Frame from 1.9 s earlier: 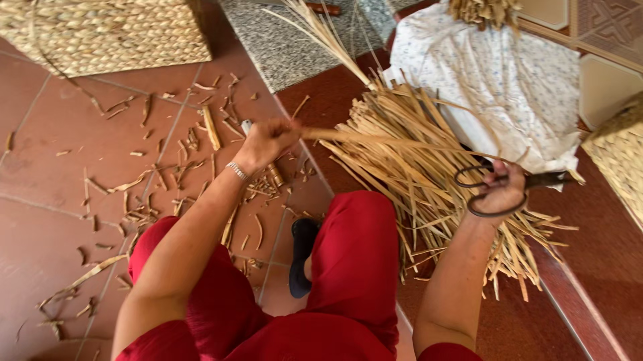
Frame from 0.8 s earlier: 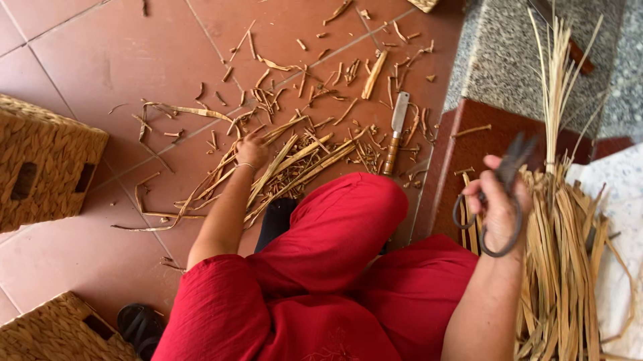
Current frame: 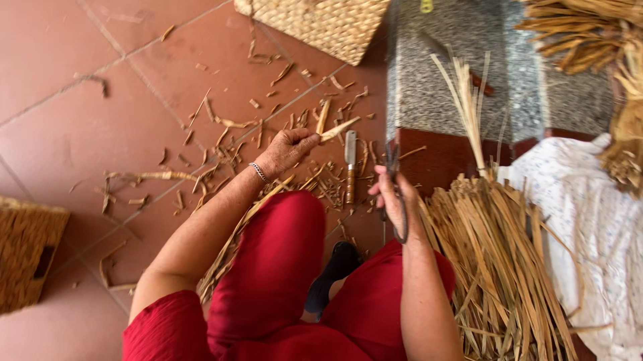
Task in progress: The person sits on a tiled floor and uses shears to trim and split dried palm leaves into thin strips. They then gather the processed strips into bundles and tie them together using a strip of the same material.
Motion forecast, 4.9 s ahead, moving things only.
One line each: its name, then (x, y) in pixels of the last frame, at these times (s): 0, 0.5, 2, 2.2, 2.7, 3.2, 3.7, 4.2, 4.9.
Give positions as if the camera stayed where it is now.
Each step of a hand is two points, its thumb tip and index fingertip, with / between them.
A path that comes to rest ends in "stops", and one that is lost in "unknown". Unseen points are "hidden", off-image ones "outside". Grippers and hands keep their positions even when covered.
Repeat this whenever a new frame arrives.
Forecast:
black metal shears: (393, 183) (398, 189) (384, 181) (386, 179) (440, 175) (519, 221) (473, 199) (379, 186) (373, 178)
dried palm leaf strip: (296, 152) (338, 168) (325, 179) (324, 186) (356, 190) (387, 209) (356, 167) (329, 163) (340, 130)
left hand: (318, 138)/(322, 142) (344, 159)/(347, 165) (357, 160)/(361, 159) (359, 172)/(357, 175) (365, 187)/(357, 204) (328, 211)/(321, 223) (312, 175)/(313, 186) (307, 122)/(313, 124) (289, 112)/(288, 116)
right hand: (384, 176)/(376, 169) (396, 183)/(383, 170) (371, 174)/(365, 172) (371, 170)/(368, 175) (430, 161)/(425, 169) (517, 206)/(516, 204) (470, 179)/(469, 181) (364, 182)/(357, 179) (370, 172)/(361, 164)

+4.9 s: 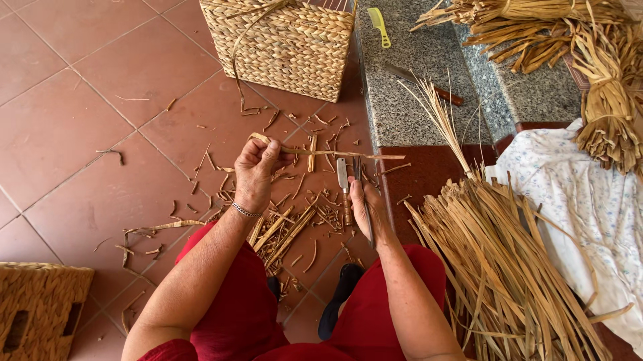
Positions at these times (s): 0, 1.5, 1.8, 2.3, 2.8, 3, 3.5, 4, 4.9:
black metal shears: (362, 193) (414, 192) (609, 264) (590, 329) (508, 254) (530, 238) (531, 215) (361, 182) (353, 182)
dried palm leaf strip: (321, 152) (396, 204) (543, 229) hidden hidden hidden hidden hidden hidden
dried palm leaf strip: hidden hidden hidden hidden hidden hidden hidden (215, 251) (270, 190)
left hand: (274, 144)/(274, 147) (349, 229)/(346, 163) (336, 219)/(339, 169) (311, 225)/(319, 186) (301, 219)/(307, 189) (290, 212)/(294, 185) (201, 186)/(202, 183) (242, 223)/(240, 215) (292, 179)/(290, 175)
right hand: (357, 187)/(350, 182) (393, 189)/(396, 182) (576, 254)/(588, 246) (581, 349)/(595, 338) (510, 245)/(517, 248) (528, 234)/(535, 229) (520, 203)/(522, 198) (347, 183)/(350, 183) (347, 176)/(338, 176)

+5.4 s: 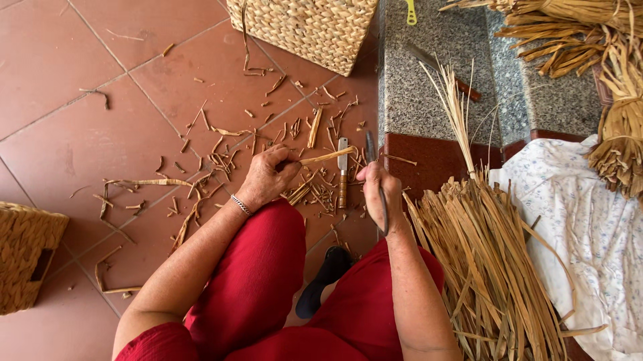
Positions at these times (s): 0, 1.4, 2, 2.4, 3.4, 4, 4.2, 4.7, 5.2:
black metal shears: (376, 175) (441, 158) (485, 181) (372, 174) (341, 170) (337, 175) (344, 171) (345, 178) (382, 175)
dried palm leaf strip: (286, 166) (347, 189) (363, 182) (271, 118) (287, 137) (287, 140) (285, 137) (296, 121) (330, 169)
left hand: (297, 166)/(296, 161) (336, 194)/(331, 209) (306, 203)/(308, 214) (267, 109)/(279, 118) (258, 115)/(268, 124) (262, 115)/(272, 125) (259, 109)/(268, 118) (310, 132)/(313, 140) (332, 157)/(343, 150)
right hand: (373, 166)/(361, 178) (433, 147)/(433, 151) (488, 161)/(480, 169) (389, 163)/(353, 174) (349, 157)/(326, 174) (348, 164)/(321, 171) (356, 159)/(331, 173) (334, 172)/(335, 171) (371, 169)/(358, 168)

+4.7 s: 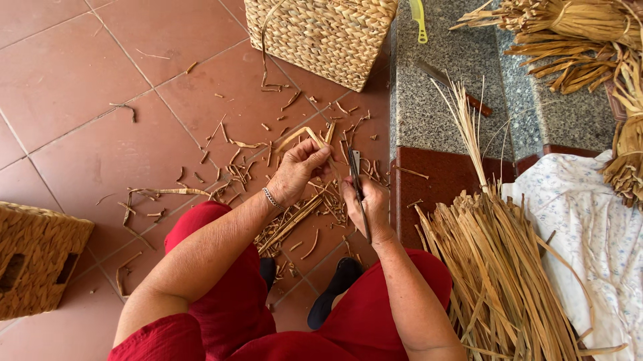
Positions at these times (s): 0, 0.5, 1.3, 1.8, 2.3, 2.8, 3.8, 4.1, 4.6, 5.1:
black metal shears: (358, 191) (394, 188) (497, 208) outside (510, 280) (478, 213) (382, 178) (380, 168) (383, 175) (376, 173)
dried palm leaf strip: (311, 135) (343, 182) (450, 205) outside (556, 359) hidden hidden hidden hidden hidden
dried palm leaf strip: hidden hidden hidden hidden hidden hidden (254, 214) (299, 182) (332, 186) (324, 191)
left hand: (325, 146)/(328, 153) (346, 170)/(356, 163) (351, 230)/(348, 239) (330, 224)/(330, 221) (313, 212)/(316, 204) (256, 133)/(261, 134) (266, 191)/(264, 189) (312, 176)/(316, 165) (359, 171)/(358, 162) (348, 162)/(346, 159)
right hand: (347, 184)/(348, 183) (384, 182)/(370, 181) (509, 188)/(499, 187) outside (517, 291)/(517, 281) (462, 207)/(457, 206) (365, 177)/(368, 173) (363, 161)/(362, 159) (370, 168)/(368, 168) (363, 167)/(363, 162)

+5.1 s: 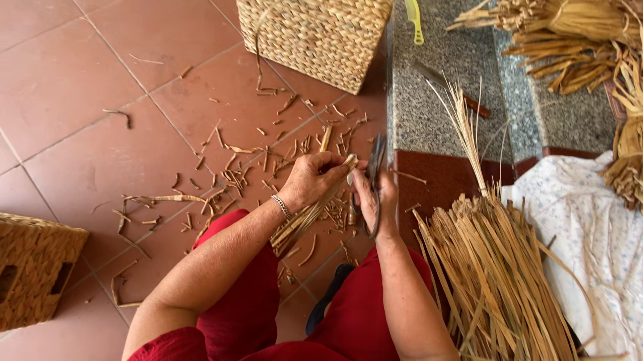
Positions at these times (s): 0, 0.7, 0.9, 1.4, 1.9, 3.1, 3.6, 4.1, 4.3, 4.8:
black metal shears: (372, 180) (347, 186) (347, 186) (367, 175) (399, 174) (494, 212) (360, 202) (355, 194) (361, 193) (470, 209)
dried palm leaf strip: (320, 199) (316, 186) (316, 187) (316, 189) (334, 200) (389, 211) (327, 193) (333, 200) (338, 201) (456, 185)
left hand: (343, 170)/(341, 166) (331, 157)/(333, 159) (331, 157)/(333, 160) (337, 163)/(343, 163) (349, 193)/(345, 208) (292, 190)/(306, 183) (312, 170)/(312, 174) (316, 175)/(309, 180) (322, 172)/(320, 177) (323, 182)/(333, 172)
right hand: (358, 174)/(358, 169) (342, 176)/(337, 183) (342, 179)/(336, 179) (351, 168)/(349, 167) (386, 164)/(385, 169) (496, 191)/(501, 192) (348, 203)/(349, 177) (350, 190)/(345, 191) (343, 194)/(341, 185) (456, 189)/(449, 185)

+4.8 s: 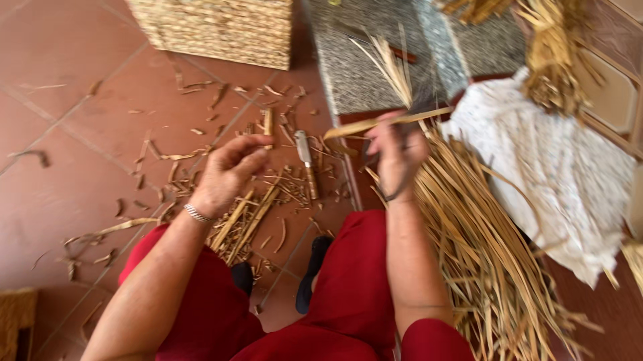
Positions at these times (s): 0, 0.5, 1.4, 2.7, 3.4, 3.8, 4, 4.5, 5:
black metal shears: (404, 140) (567, 292) (542, 242) (320, 158) (312, 169) (312, 167) (311, 168) (304, 168) (320, 147)
dried palm leaf strip: (387, 121) (521, 225) hidden hidden hidden hidden hidden hidden hidden
dried palm leaf strip: hidden hidden hidden (245, 175) (255, 173) (258, 174) (258, 172) (256, 175) (273, 172)
left hand: (264, 155)/(271, 143) (261, 168)/(269, 162) (175, 119)/(180, 117) (249, 182)/(244, 173) (285, 149)/(285, 147) (289, 146)/(288, 149) (287, 146)/(285, 153) (278, 152)/(284, 157) (293, 149)/(287, 118)
right hand: (387, 124)/(381, 123) (599, 285)/(589, 276) (555, 229)/(548, 219) (302, 145)/(300, 148) (301, 158)/(303, 166) (305, 159)/(303, 168) (305, 159)/(304, 170) (298, 162)/(298, 173) (301, 145)/(302, 147)

